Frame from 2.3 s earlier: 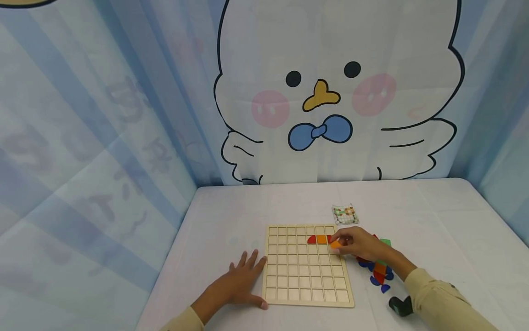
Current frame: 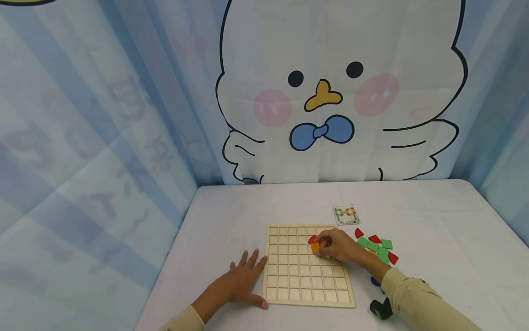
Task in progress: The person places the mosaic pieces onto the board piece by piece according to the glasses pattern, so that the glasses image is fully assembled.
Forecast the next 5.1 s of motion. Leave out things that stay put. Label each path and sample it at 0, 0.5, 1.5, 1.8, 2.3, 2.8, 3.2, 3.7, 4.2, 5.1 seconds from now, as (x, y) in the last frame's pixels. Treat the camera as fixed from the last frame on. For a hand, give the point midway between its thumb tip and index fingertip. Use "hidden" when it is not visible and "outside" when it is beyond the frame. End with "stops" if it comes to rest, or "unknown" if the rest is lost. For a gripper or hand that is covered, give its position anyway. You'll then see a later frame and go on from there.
right hand: (316, 247) (314, 248) (314, 249) (314, 249) (317, 248) (339, 233) (352, 227) (353, 231) (356, 231) (351, 232)

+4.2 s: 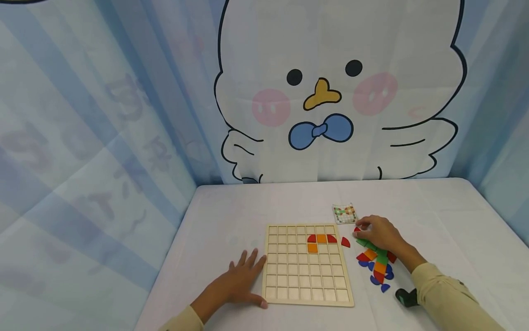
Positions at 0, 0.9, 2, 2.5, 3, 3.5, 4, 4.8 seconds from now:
red quarter-circle tile: (357, 230) (353, 230) (337, 235) (332, 243) (322, 247) (317, 255) (315, 257) (313, 258)
right hand: (355, 230) (351, 231) (334, 236) (330, 244) (323, 249) (318, 255) (315, 260) (314, 258)

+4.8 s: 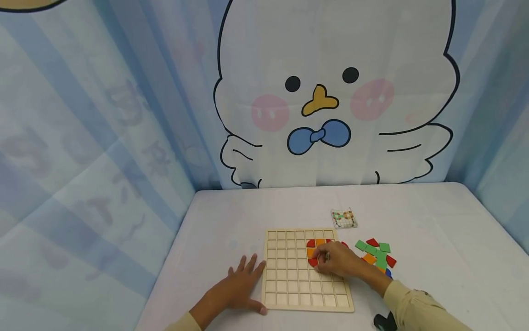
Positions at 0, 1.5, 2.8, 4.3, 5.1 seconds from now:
right hand: (314, 262) (316, 263) (350, 242) (365, 259) (365, 260)

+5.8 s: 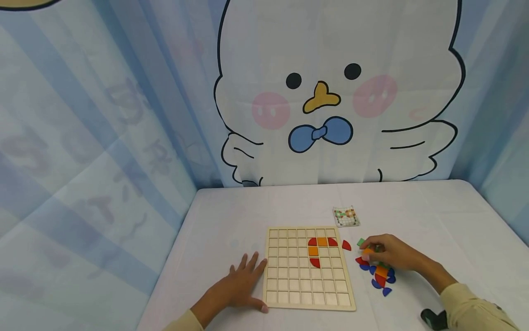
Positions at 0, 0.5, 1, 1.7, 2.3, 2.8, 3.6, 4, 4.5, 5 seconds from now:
orange square tile: (368, 253) (359, 253) (349, 253) (339, 252) (330, 257) (324, 261) stops
right hand: (361, 254) (355, 253) (346, 252) (338, 252) (330, 256) (326, 260) (326, 261) (327, 262) (329, 257) (346, 243)

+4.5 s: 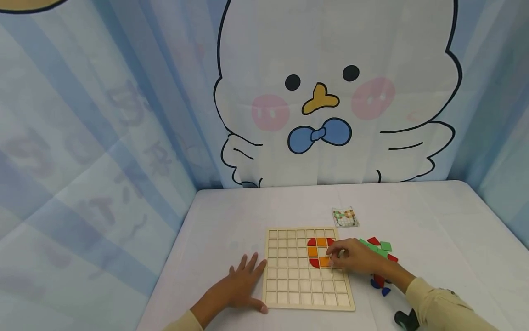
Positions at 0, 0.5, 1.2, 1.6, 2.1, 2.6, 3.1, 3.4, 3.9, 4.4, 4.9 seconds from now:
red quarter-circle tile: (345, 245) (345, 245) (345, 245) (345, 246) (347, 245) (345, 245) (339, 252) (337, 255) (336, 259) stops
right hand: (329, 258) (345, 243) (344, 244) (343, 245) (343, 246) (342, 247) (337, 253) (335, 255) (334, 259) stops

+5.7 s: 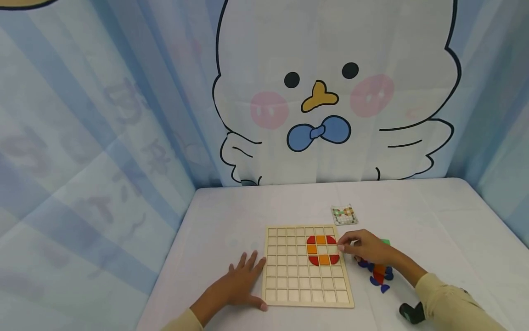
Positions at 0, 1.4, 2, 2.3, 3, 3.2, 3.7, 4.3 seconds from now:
orange square tile: (379, 269) (379, 268) (379, 266) (374, 262) (356, 251) (349, 249) (340, 250) (336, 249)
right hand: (338, 247) (375, 267) (375, 266) (371, 263) (354, 251) (349, 249) (340, 249) (336, 248)

